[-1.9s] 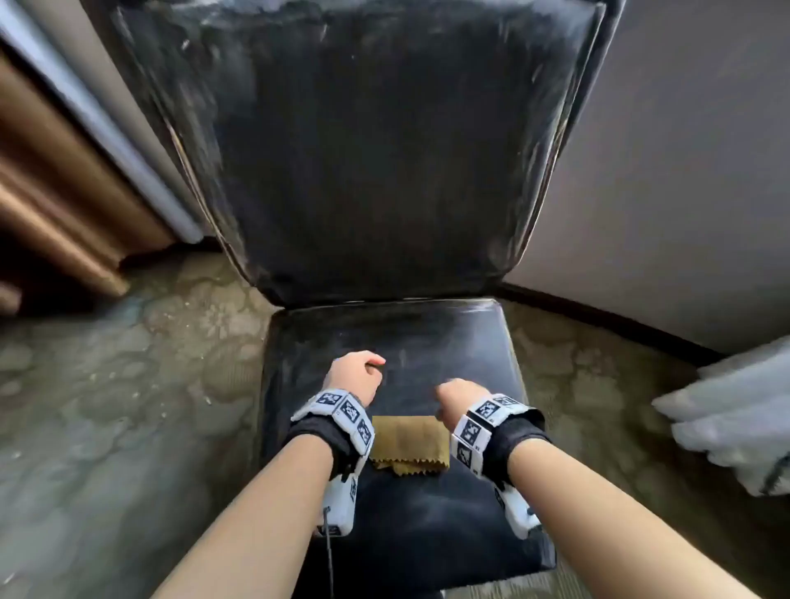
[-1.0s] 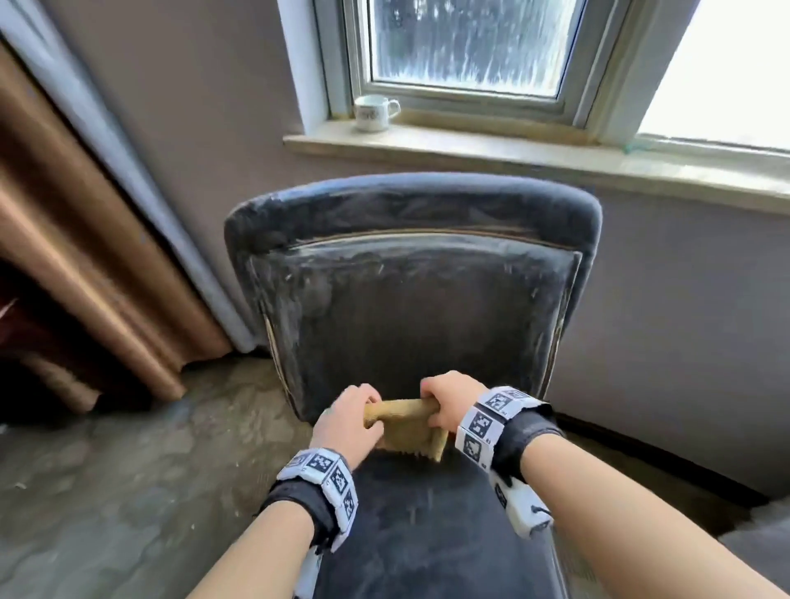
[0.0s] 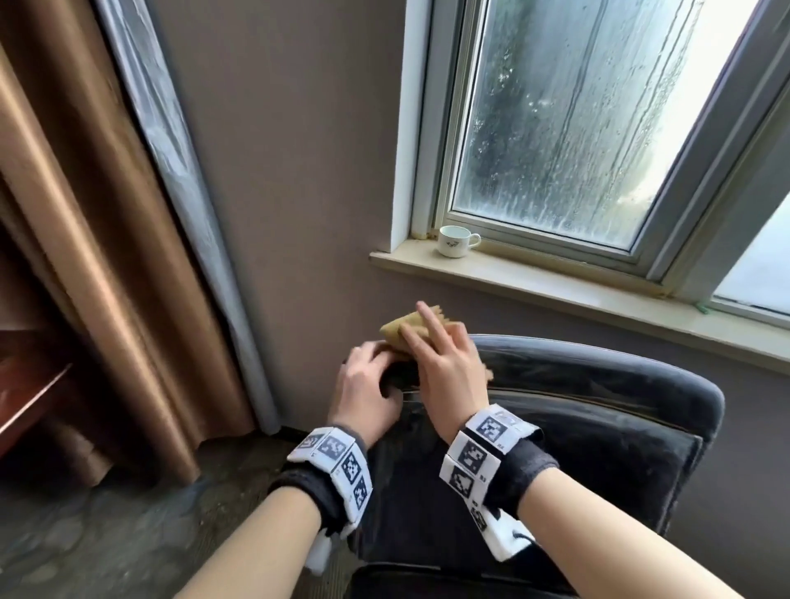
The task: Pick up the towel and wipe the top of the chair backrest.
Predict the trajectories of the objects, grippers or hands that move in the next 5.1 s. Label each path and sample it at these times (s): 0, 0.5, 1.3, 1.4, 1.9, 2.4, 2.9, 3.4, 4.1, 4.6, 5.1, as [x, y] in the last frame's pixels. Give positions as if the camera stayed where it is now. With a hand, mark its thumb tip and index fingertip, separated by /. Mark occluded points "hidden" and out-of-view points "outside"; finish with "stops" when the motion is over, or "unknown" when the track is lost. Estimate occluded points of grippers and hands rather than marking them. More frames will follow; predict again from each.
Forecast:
yellow-brown towel: [413, 331] [471, 333] [462, 329] [466, 327] [520, 330] [509, 336] [533, 340] [568, 338] [698, 361] [730, 414] [723, 433]
left hand: [393, 381]/[399, 350] [410, 381]/[379, 332] [408, 383]/[377, 341] [406, 380]/[375, 339] [425, 375]/[403, 322] [438, 372]/[436, 338] [436, 367]/[435, 327] [507, 390]/[498, 332] [508, 387]/[492, 326] [496, 398]/[482, 336] [500, 395]/[487, 332]
right hand: [425, 363]/[402, 338] [462, 387]/[458, 368] [476, 370]/[478, 370] [480, 383]/[476, 369] [500, 361]/[490, 333] [476, 360]/[473, 341] [504, 366]/[488, 355] [537, 365]/[524, 332] [669, 385]/[655, 354] [724, 434]/[704, 409] [725, 449]/[716, 401]

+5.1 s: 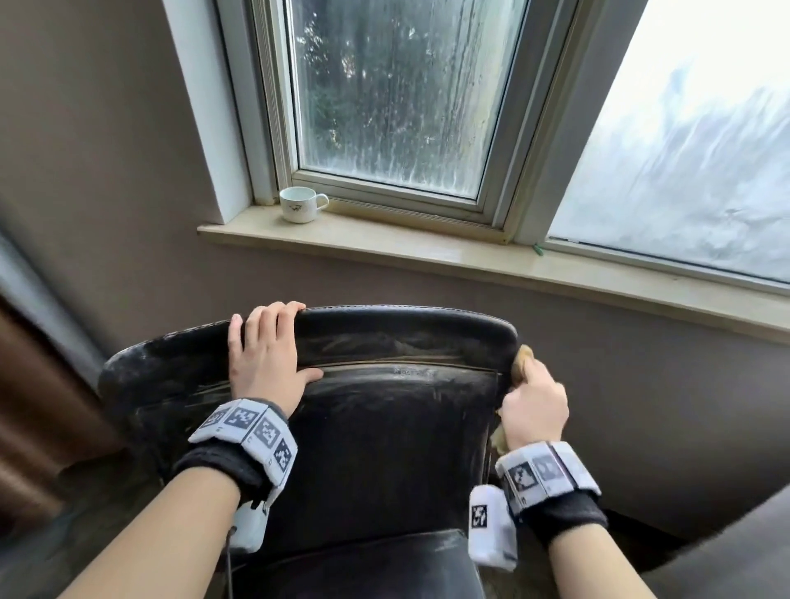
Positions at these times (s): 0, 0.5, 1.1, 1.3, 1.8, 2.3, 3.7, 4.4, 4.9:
yellow-brown towel: [518, 374] [401, 366] [346, 366] [376, 352] [255, 362] [208, 377] [211, 381] [409, 372] [237, 347]
left hand: [321, 373]/[297, 307] [219, 457]/[212, 338] [217, 453]/[203, 335] [218, 451]/[202, 335] [214, 442]/[196, 335] [167, 382]/[172, 326] [172, 382]/[172, 326] [209, 434]/[178, 333] [202, 414]/[180, 330]
right hand: [527, 387]/[522, 342] [399, 373]/[402, 364] [309, 377]/[320, 353] [363, 375]/[359, 347] [248, 390]/[235, 369] [175, 422]/[167, 419] [173, 420]/[177, 417] [406, 399]/[398, 376] [215, 382]/[208, 364]

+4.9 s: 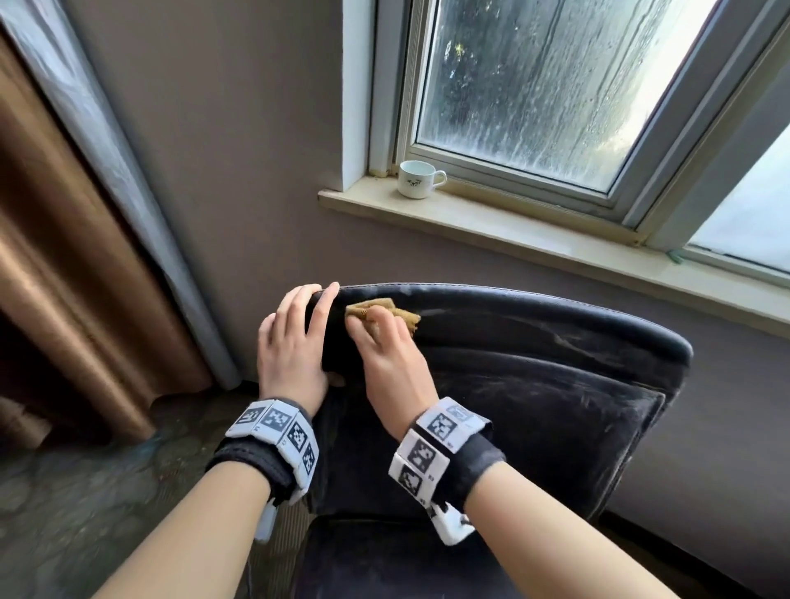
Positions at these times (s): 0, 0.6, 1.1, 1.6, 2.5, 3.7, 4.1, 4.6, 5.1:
yellow-brown towel: [385, 316] [403, 339] [583, 365] [675, 373] [655, 420] [671, 501] [624, 470] [636, 449] [644, 428]
left hand: [334, 375]/[328, 290] [334, 381]/[326, 292] [429, 408]/[465, 329] [508, 428]/[549, 345] [504, 420]/[551, 347] [616, 462]/[653, 380] [602, 472]/[652, 379] [600, 469]/[648, 378] [602, 462]/[645, 376]
right hand: [364, 347]/[355, 328] [385, 364]/[379, 361] [579, 397]/[562, 366] [674, 400]/[661, 374] [669, 411]/[664, 387] [678, 489]/[687, 467] [623, 492]/[611, 474] [642, 476]/[627, 455] [640, 458]/[636, 432]

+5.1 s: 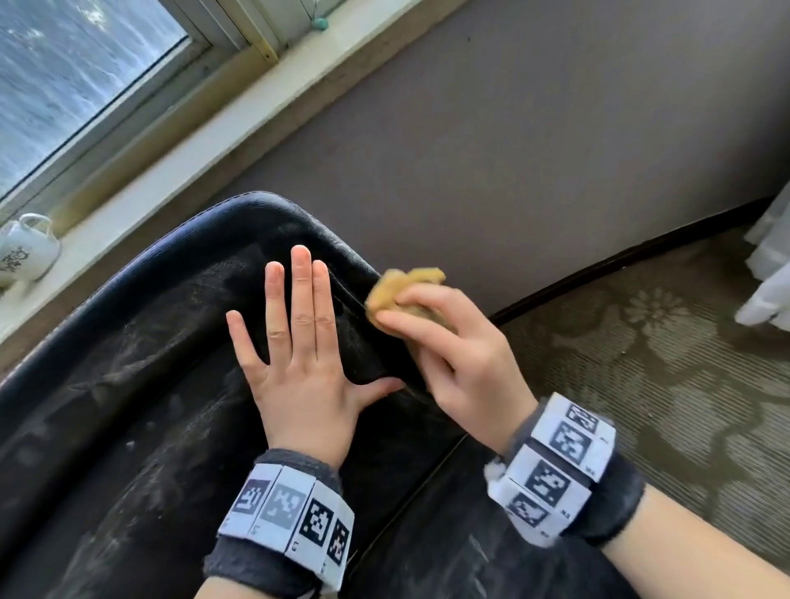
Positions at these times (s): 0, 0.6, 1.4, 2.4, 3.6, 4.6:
yellow-brown towel: [399, 296] [378, 300] [436, 353] [516, 379] [505, 458] [495, 432]
left hand: [402, 374]/[312, 260] [396, 374]/[306, 263] [395, 379]/[303, 265] [428, 396]/[366, 300] [458, 401]/[424, 322] [446, 406]/[433, 329]
right hand: [426, 332]/[391, 314] [396, 334]/[361, 317] [447, 375]/[417, 362] [532, 385]/[506, 357] [511, 427]/[493, 406] [510, 440]/[481, 409]

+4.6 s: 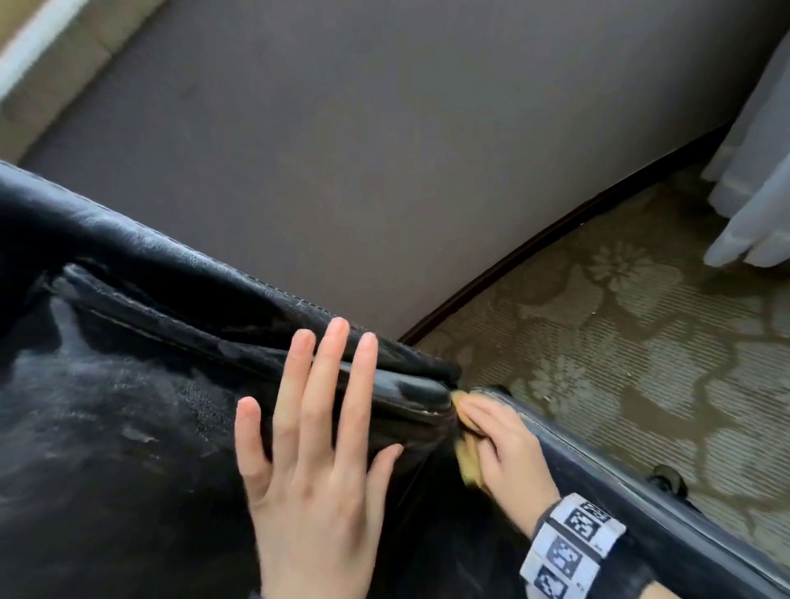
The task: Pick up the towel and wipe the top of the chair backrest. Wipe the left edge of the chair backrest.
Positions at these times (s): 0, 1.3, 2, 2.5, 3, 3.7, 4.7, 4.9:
yellow-brown towel: [468, 441] [443, 433] [459, 448] [449, 430] [38, 580] hidden outside outside
left hand: [389, 434]/[346, 330] [380, 441]/[276, 321] [379, 439]/[288, 317] [371, 443]/[281, 320] outside unknown
right hand: [487, 449]/[446, 414] [456, 446]/[436, 397] [476, 413]/[446, 376] [461, 402]/[435, 377] [89, 490]/outside outside outside outside

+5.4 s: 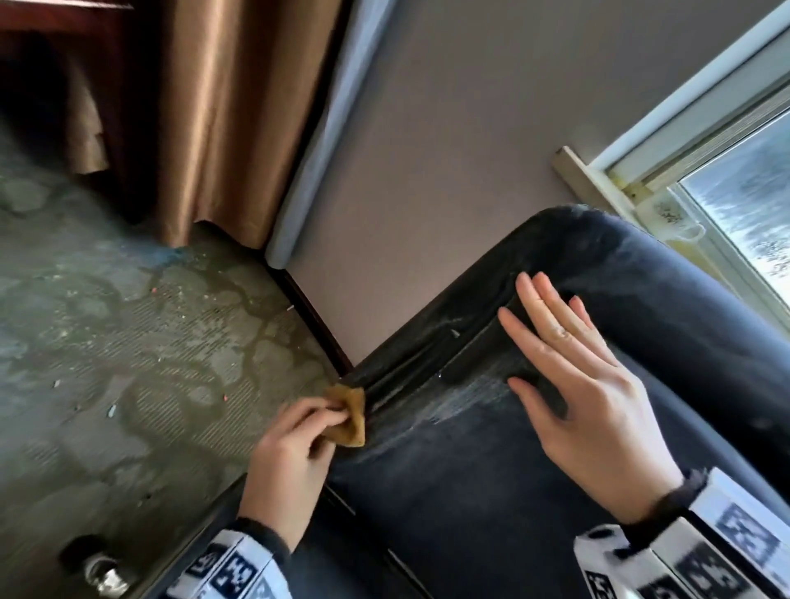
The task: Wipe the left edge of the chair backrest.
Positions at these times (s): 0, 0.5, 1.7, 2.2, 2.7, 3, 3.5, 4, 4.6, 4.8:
yellow-brown towel: [344, 416] [340, 411] [313, 460] [322, 444] [345, 412] [310, 417] [342, 435] [372, 423] [258, 481] [315, 474]
left hand: [334, 446]/[356, 415] [319, 454]/[340, 421] [298, 441]/[328, 413] [303, 434]/[337, 404] [325, 415]/[357, 377] [292, 409]/[316, 364] [323, 461]/[349, 445] [377, 457]/[399, 426] [243, 492]/[238, 447] [294, 451]/[306, 433]
right hand: [510, 381]/[504, 310] [476, 384]/[498, 316] [441, 440]/[409, 379] [436, 430]/[417, 374] [432, 429]/[413, 356] [427, 426]/[414, 369] [429, 435]/[426, 380] [437, 424]/[424, 376] stops

